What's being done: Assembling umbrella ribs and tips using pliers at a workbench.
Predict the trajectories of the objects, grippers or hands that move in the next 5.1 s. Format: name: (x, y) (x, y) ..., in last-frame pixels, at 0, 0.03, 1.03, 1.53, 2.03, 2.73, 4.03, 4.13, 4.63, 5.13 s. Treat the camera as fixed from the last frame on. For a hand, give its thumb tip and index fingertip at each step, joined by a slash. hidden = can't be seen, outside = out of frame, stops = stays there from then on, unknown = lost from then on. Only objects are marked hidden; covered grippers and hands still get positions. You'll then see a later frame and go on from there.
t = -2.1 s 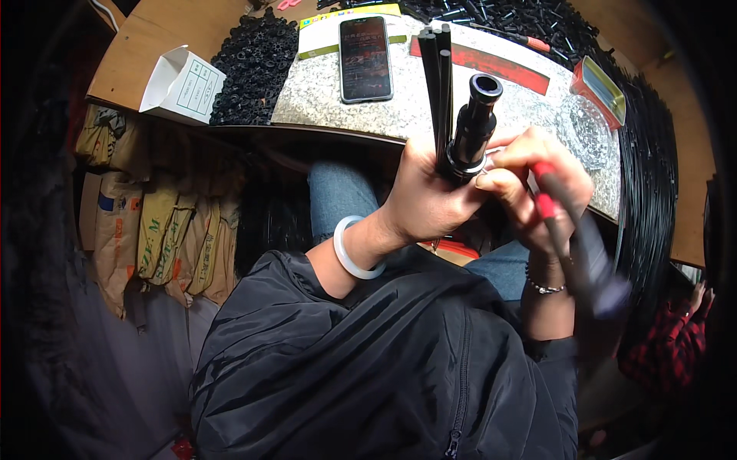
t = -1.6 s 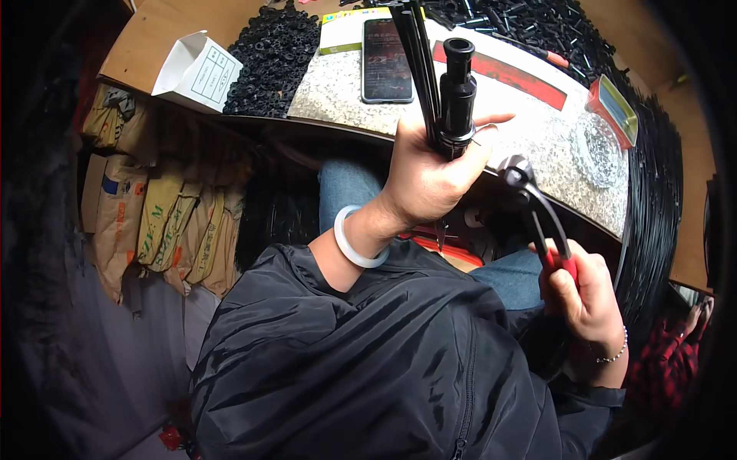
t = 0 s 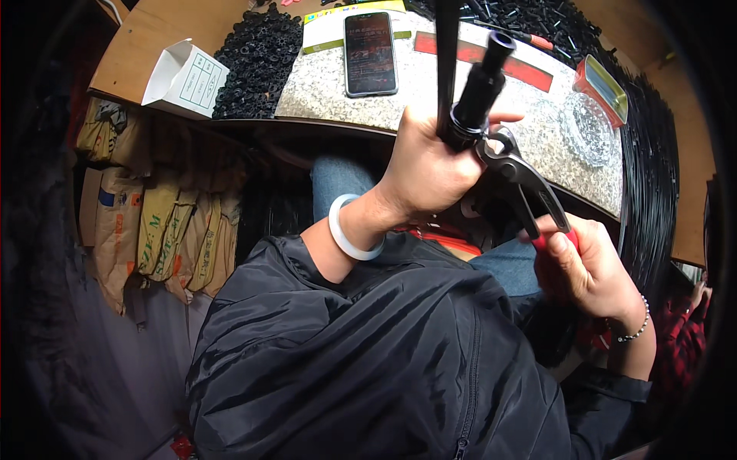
red-handled pliers: (537, 209) (535, 207) (523, 131) (530, 140) stops
umbrella rib assembly with black runner: (461, 121) (458, 121) (318, 97) (535, 260) (565, 182) (521, 191) (508, 183) (510, 183) (526, 186) (550, 209)
black plastic notched cap: hidden hidden hidden hidden hidden hidden (607, 88) (612, 91) (598, 102) (605, 142)
left hand: (494, 137)/(516, 120) (493, 138)/(516, 121) (366, 66)/(385, 39) (471, 248)/(490, 279) (290, 66)/(290, 54) (501, 4)/outside (597, 73)/(610, 57) (606, 79)/(618, 64) (590, 139)/(607, 84) (588, 165)/(607, 123)
right hand: (543, 235)/(540, 252) (539, 234)/(534, 248) (514, 190)/(515, 171) (632, 309)/(600, 286) (531, 197)/(522, 181) (511, 208)/(492, 209) (499, 200)/(481, 197) unknown

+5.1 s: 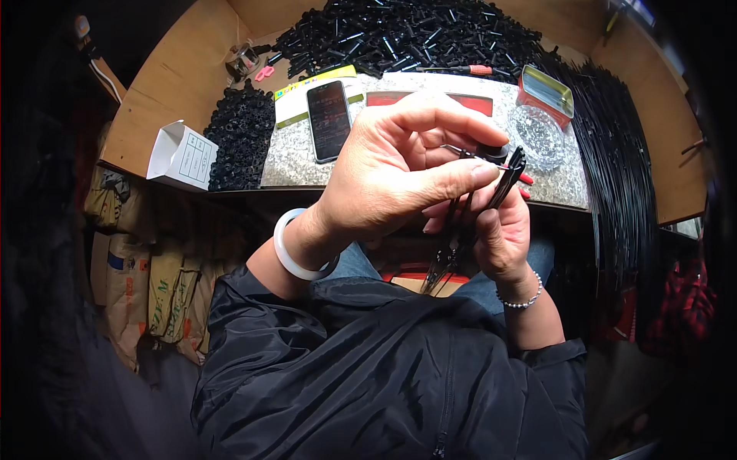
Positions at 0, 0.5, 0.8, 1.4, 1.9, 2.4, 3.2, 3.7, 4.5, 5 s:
umbrella rib assembly with black runner: (466, 221) (463, 222) (463, 222) (462, 220) (461, 222) (457, 226) (450, 237) (451, 241) (455, 166) (443, 176)
black plastic notched cap: (493, 151) (487, 148) (487, 146) (488, 152) (491, 166) (487, 172) (476, 150) (472, 156) (462, 144) (446, 151)
left hand: (479, 176)/(493, 134) (486, 175)/(496, 126) (484, 176)/(493, 123) (476, 174)/(488, 136) (471, 186)/(485, 146) (471, 187)/(488, 150) (466, 168)/(485, 124) (481, 188)/(491, 148) (454, 170)/(449, 60) (448, 169)/(454, 121)
right hand: (491, 217)/(467, 196) (475, 204)/(460, 195) (469, 207)/(458, 198) (481, 209)/(465, 190) (489, 200)/(454, 176) (496, 189)/(447, 159) (472, 193)/(475, 181) (470, 195)/(488, 171) (429, 194)/(438, 171) (426, 202)/(420, 181)

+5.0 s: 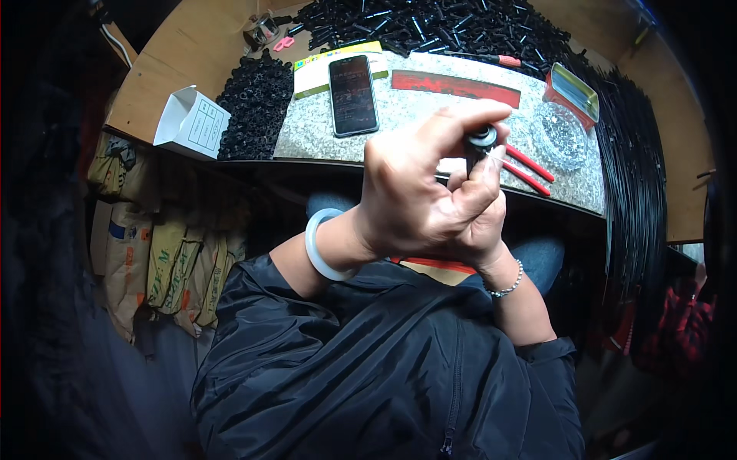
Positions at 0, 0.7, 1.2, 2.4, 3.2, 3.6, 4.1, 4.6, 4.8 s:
red-handled pliers: (517, 164) (517, 164) (498, 151) (527, 175) (515, 204) (512, 214) (504, 250) (512, 230) (510, 224)
umbrella rib assembly with black runner: (476, 161) (445, 196) (405, 164) (414, 140) (419, 160) (419, 176) (431, 182) (432, 181) (436, 185)
black plastic notched cap: (481, 136) (448, 177) (408, 146) (416, 121) (421, 145) (423, 160) (436, 166) (438, 165) (442, 169)
left hand: (485, 154)/(497, 105) (481, 169)/(486, 116) (446, 128)/(472, 134) (445, 113)/(465, 109) (450, 135)/(471, 134) (451, 149)/(471, 141) (462, 155)/(487, 149) (467, 155)/(487, 147) (466, 161)/(491, 153)
right hand: (453, 186)/(447, 164) (456, 198)/(485, 133) (504, 165)/(514, 155) (546, 193)/(559, 187) (525, 249)/(549, 238) (533, 247)/(531, 198) (517, 349)/(498, 289) (523, 273)/(515, 203) (527, 260)/(506, 204)

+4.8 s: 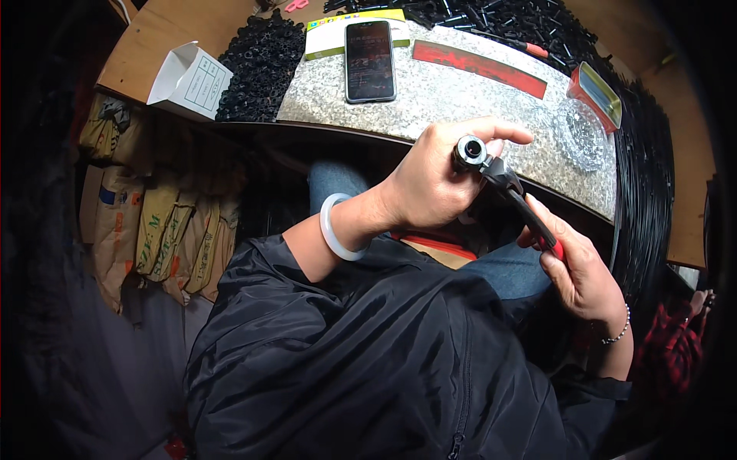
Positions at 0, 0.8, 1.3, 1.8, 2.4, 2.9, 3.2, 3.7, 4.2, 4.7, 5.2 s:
red-handled pliers: (532, 219) (583, 122) (580, 125) (566, 120) (589, 230) (544, 253) (524, 280) (522, 285) (610, 196) (538, 215) (541, 228)
umbrella rib assembly with black runner: (463, 167) (451, 153) (472, 159) (473, 166) (483, 180) (468, 183) (486, 185) (485, 186) (455, 179) (452, 159) (480, 174)
black plastic notched cap: (471, 149) (457, 136) (478, 142) (481, 150) (489, 165) (474, 166) (493, 170) (492, 169) (457, 162) (456, 141) (488, 161)
left hand: (500, 145)/(525, 141) (502, 130)/(520, 115) (514, 139)/(533, 132) (516, 146)/(536, 141) (528, 162)/(540, 160) (518, 163)/(529, 165) (539, 175)/(545, 146) (548, 198)/(544, 138) (522, 165)/(529, 153) (503, 147)/(500, 151) (519, 167)/(514, 163)
right hand: (544, 259)/(531, 197) (587, 141)/(596, 141) (585, 144)/(594, 144) (574, 134)/(582, 133) (559, 156)/(571, 151) (529, 166)/(548, 155) (501, 194)/(521, 175) (490, 193)/(518, 173) (530, 165)/(528, 168) (529, 242)/(505, 213) (545, 264)/(524, 227)

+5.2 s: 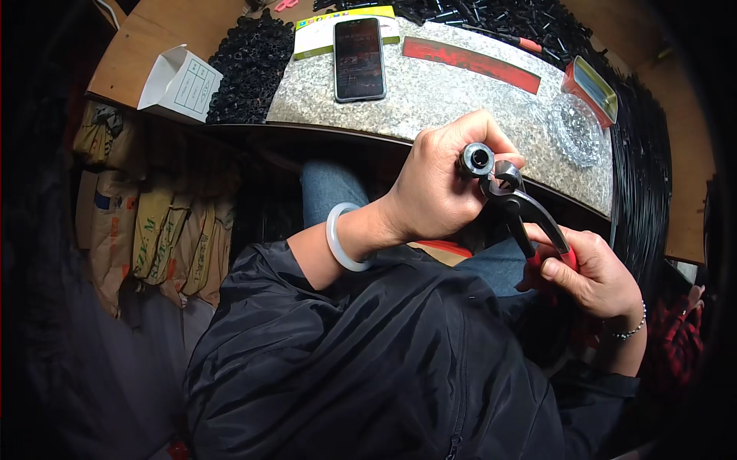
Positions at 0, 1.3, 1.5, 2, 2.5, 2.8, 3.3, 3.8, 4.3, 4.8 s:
red-handled pliers: (534, 228) (568, 280) (537, 296) (538, 290) (538, 288) (535, 285) (563, 107) (550, 198) (563, 220) (557, 200)
umbrella rib assembly with black runner: (470, 174) (470, 171) (478, 177) (476, 174) (474, 174) (473, 174) (437, 129) (453, 139) (469, 161) (455, 139)
black plastic notched cap: (478, 160) (478, 155) (486, 159) (483, 157) (481, 156) (480, 156) (438, 107) (460, 122) (477, 145) (462, 120)
left hand: (510, 166)/(506, 162) (524, 150)/(530, 152) (528, 154)/(540, 142) (535, 174)/(540, 135) (537, 180)/(535, 133) (537, 184)/(535, 133) (486, 100)/(508, 104) (491, 110)/(514, 105) (500, 128)/(518, 130) (498, 110)/(518, 123)
right hand: (539, 265)/(517, 226) (514, 183)/(536, 172) (491, 208)/(517, 171) (489, 203)/(515, 164) (483, 200)/(509, 164) (481, 201)/(507, 160) (550, 153)/(514, 123) (565, 244)/(547, 210) (568, 260)/(582, 279) (565, 234)/(572, 237)

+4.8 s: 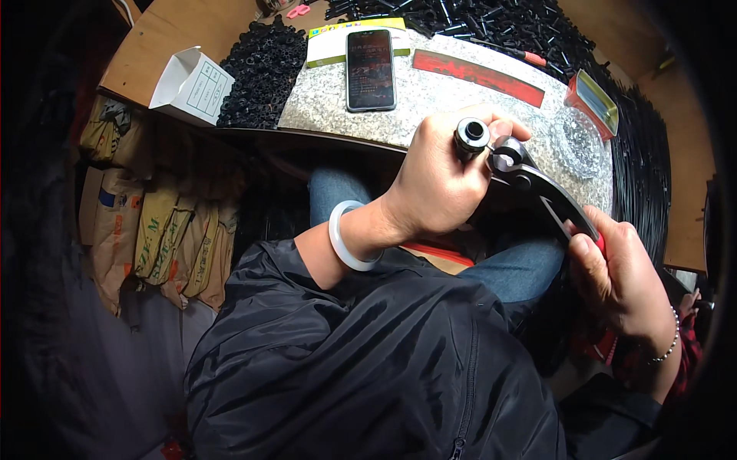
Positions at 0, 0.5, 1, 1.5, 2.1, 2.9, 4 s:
red-handled pliers: (560, 209) (561, 168) (528, 147) (529, 148) (531, 156) stops
umbrella rib assembly with black runner: (466, 151) (482, 129) (518, 142) hidden hidden hidden hidden
black plastic notched cap: (473, 133) (496, 108) hidden hidden hidden hidden hidden
bunch of loose black umbrella ribs: hidden hidden hidden hidden hidden (625, 203) (708, 196)
left hand: (507, 124)/(524, 137) (528, 130)/(532, 93) (483, 193)/(481, 149) (281, 280)/(267, 272) (306, 219)/(302, 208) (426, 214)/(435, 204) (520, 222)/(544, 201)
right hand: (567, 241)/(573, 244) (565, 196)/(562, 166) (536, 166)/(552, 143) (539, 171)/(546, 152) (600, 202)/(610, 196) (622, 188)/(627, 194) (707, 199)/(697, 192)

